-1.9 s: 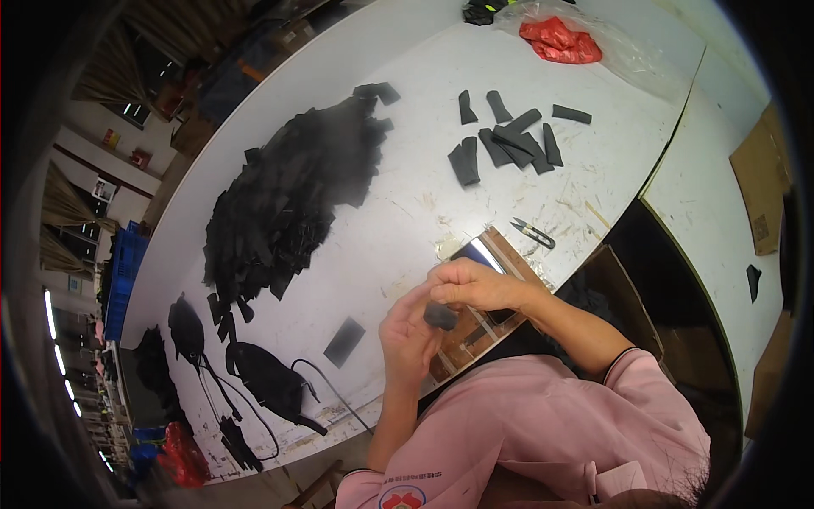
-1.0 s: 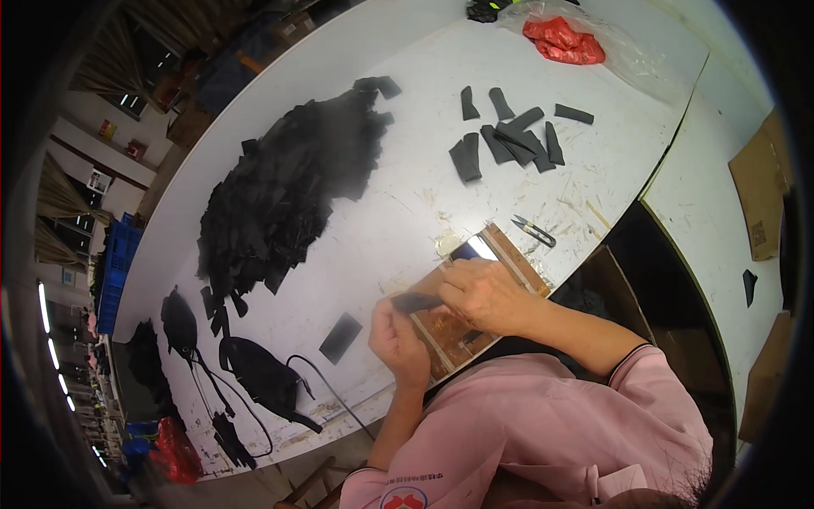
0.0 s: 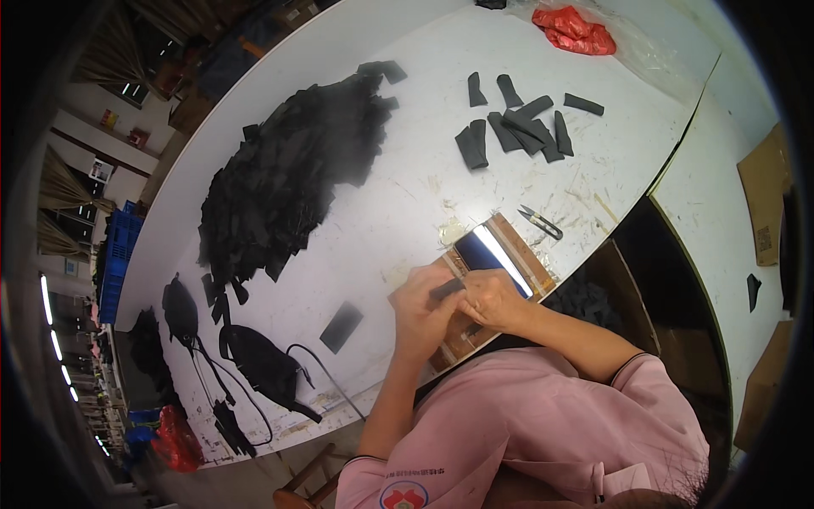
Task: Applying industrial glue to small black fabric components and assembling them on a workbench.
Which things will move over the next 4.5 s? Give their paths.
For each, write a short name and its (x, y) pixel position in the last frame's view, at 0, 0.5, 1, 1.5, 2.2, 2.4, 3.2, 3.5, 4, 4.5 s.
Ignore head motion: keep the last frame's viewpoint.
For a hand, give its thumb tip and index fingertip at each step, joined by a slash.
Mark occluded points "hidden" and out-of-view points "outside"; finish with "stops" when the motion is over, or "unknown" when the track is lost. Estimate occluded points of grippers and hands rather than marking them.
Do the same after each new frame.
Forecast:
dark grey fabric sleeve: (446, 289) (451, 291) (443, 291) (451, 291) (462, 283) (464, 284) (455, 118) stops
dark grey fabric sleeve: (341, 327) (341, 327) (341, 327) (341, 327) (341, 327) (343, 318) (447, 318) (457, 330) (458, 331) (457, 339)
left hand: (460, 295)/(457, 290) (456, 296)/(453, 288) (421, 297)/(422, 288) (431, 297)/(432, 281) (408, 299)/(401, 289) (347, 311)/(336, 301) (443, 334)/(438, 326) (449, 338)/(439, 322) (444, 348)/(440, 342) (452, 342)/(451, 348)
right hand: (457, 302)/(464, 298) (456, 304)/(464, 298) (450, 305)/(462, 296) (463, 308)/(468, 299) (477, 294)/(470, 272) (467, 283)/(466, 275) (442, 344)/(452, 332) (452, 335)/(454, 331) (459, 328)/(471, 323) (475, 336)/(471, 330)

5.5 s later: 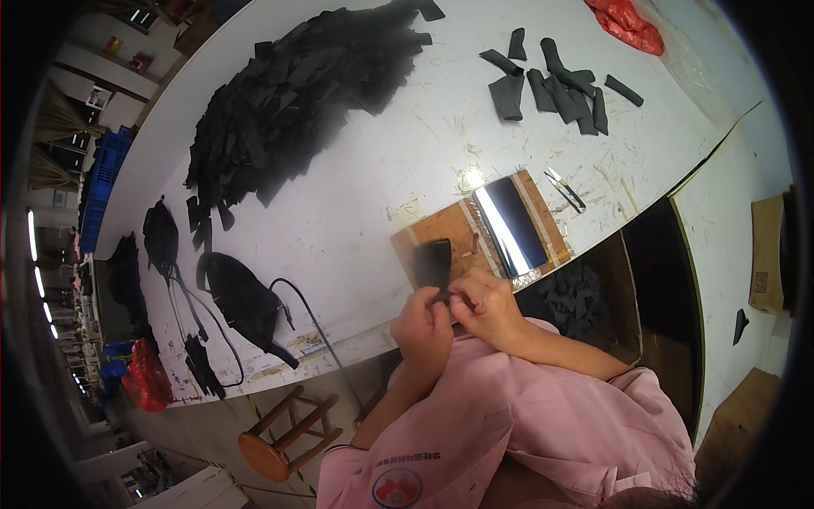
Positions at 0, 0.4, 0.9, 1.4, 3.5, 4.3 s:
dark grey fabric sleeve: (434, 267) (440, 275) (444, 272) (448, 306) (487, 244) (471, 240)
left hand: (437, 299)/(433, 291) (440, 308)/(434, 288) (435, 290)/(432, 280) (447, 320)/(446, 283) (457, 247)/(460, 231) (485, 249)/(479, 239)
right hand: (456, 295)/(454, 289) (455, 295)/(453, 291) (457, 284)/(462, 292) (466, 296)/(472, 294) (474, 270)/(485, 237) (473, 256)/(485, 254)

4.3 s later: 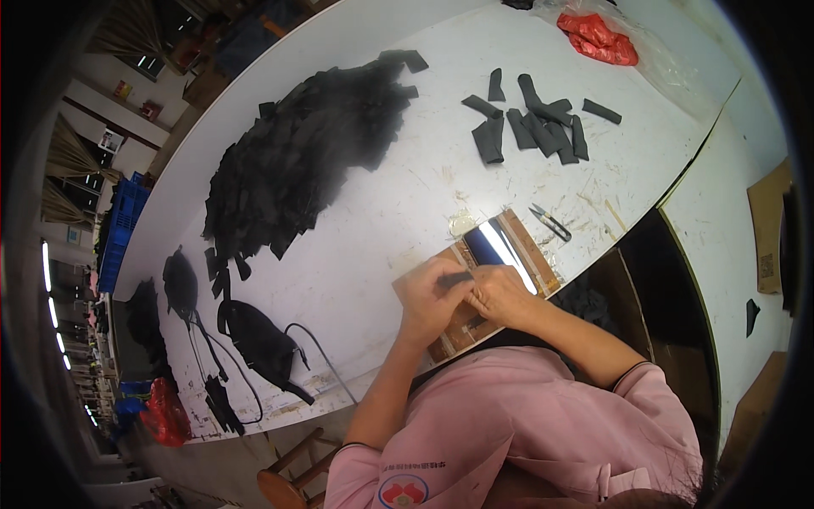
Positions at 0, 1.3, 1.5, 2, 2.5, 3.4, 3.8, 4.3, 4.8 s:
dark grey fabric sleeve: (454, 280) (440, 280) (443, 285) (443, 266) (521, 83) stops
left hand: (471, 286)/(463, 278) (421, 280)/(425, 270) (420, 283)/(423, 276) (420, 278)/(424, 274) (409, 265)/(406, 261) (411, 141)/(385, 126) (283, 216)/(266, 205) (399, 138)/(370, 112) (381, 116)/(367, 96)
right hand: (463, 293)/(474, 291) (453, 292)/(467, 282) (449, 295)/(466, 288) (465, 263)/(479, 265) (522, 172)/(536, 182) (533, 168)/(544, 179) (532, 167)/(543, 177) (530, 172)/(541, 180) (529, 173)/(539, 182)

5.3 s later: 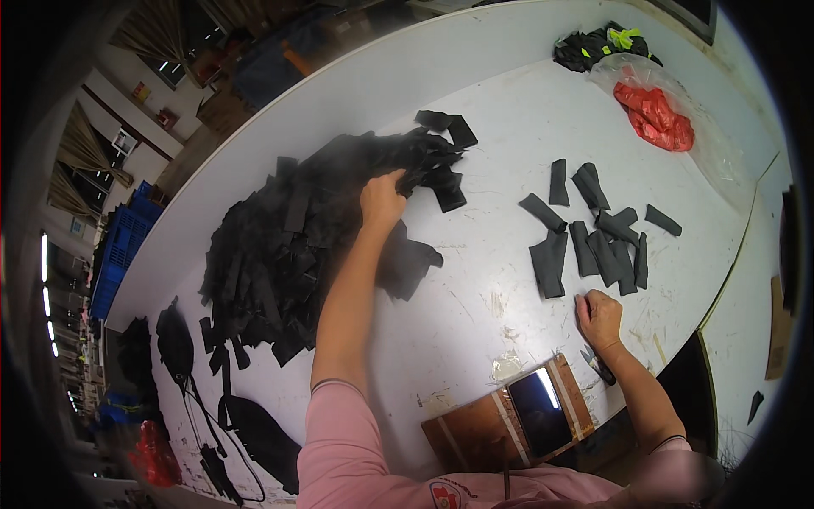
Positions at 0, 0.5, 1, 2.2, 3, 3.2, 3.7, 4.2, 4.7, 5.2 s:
bunch of black fabric pieces: (404, 172) (453, 253) (434, 391) (414, 414) stops
bunch of black fabric pieces: hidden hidden (404, 172) (404, 172) (411, 169) (408, 179) (458, 222) (456, 221) (415, 300) (366, 406)
left hand: (397, 193)/(403, 171) (426, 291)/(450, 261) (399, 429)/(426, 402) (364, 292)/(353, 258) (400, 187)/(401, 165) (391, 178)/(395, 169) (429, 216)/(452, 198) (446, 232)/(455, 207) (408, 303)/(413, 277) (383, 457)/(409, 427)

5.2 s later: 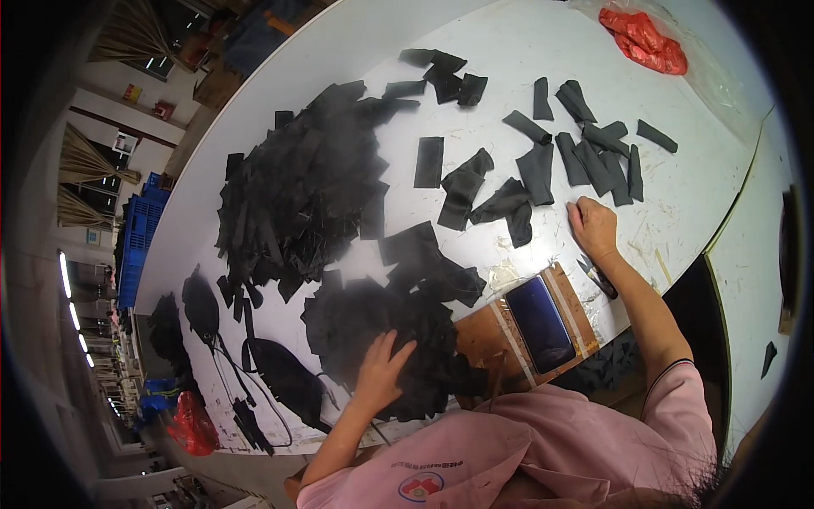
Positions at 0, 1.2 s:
bunch of black fabric pieces: (375, 328) (417, 335)
small bunch of black fabric pieces: (466, 188) (471, 220)
left hand: (393, 378)/(414, 344) (441, 220)/(445, 207)

